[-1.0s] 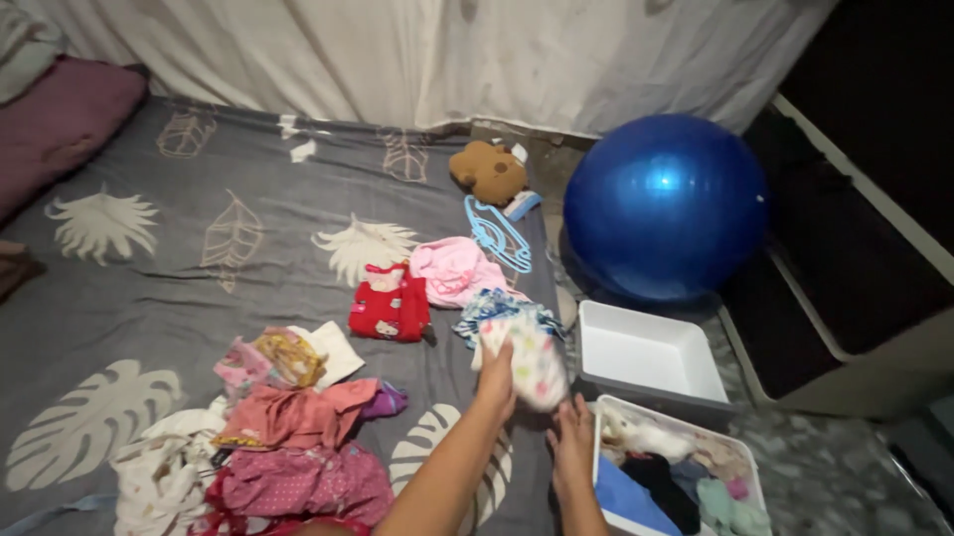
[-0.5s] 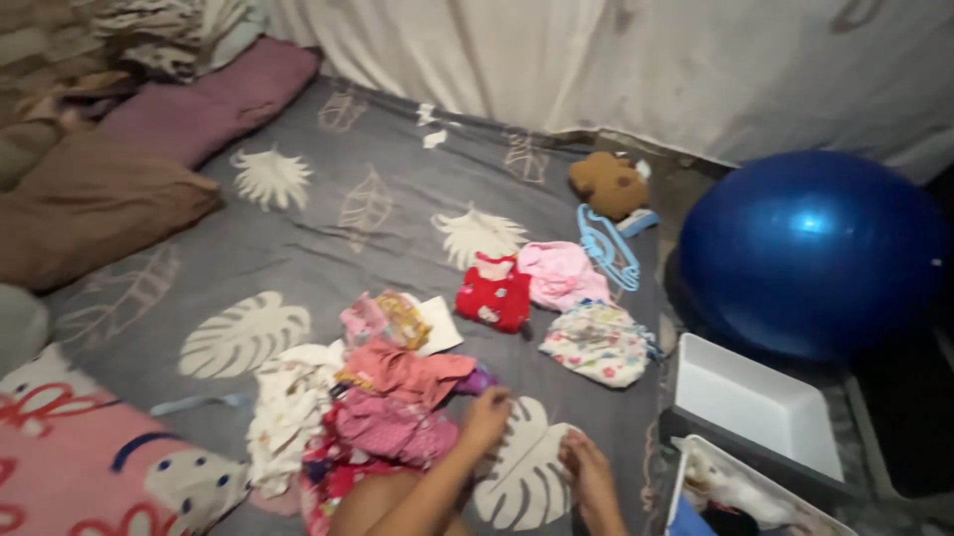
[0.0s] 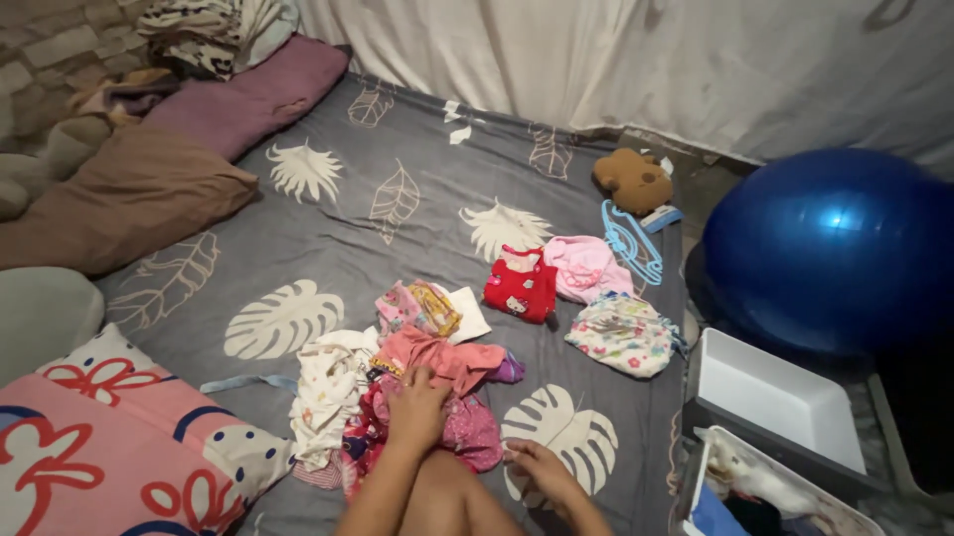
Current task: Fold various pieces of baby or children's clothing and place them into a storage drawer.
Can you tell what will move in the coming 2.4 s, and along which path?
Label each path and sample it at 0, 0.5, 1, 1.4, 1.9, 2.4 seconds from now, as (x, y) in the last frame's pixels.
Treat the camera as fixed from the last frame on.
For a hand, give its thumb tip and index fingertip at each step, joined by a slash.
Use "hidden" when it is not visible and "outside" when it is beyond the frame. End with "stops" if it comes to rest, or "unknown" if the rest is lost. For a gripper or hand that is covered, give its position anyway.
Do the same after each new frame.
pink polka-dot shorts: (444, 421) (527, 441) (632, 455) (649, 479) (713, 403) (595, 479)
left hand: (451, 406)/(450, 391) (558, 401)/(564, 374) (625, 378)/(628, 370) (661, 432)/(653, 410) (643, 328)/(648, 321) (511, 514)/(518, 508)
right hand: (514, 456)/(506, 448) (584, 432)/(580, 411) (687, 447)/(692, 429) (689, 428)/(695, 420) (766, 439)/(792, 417) outside

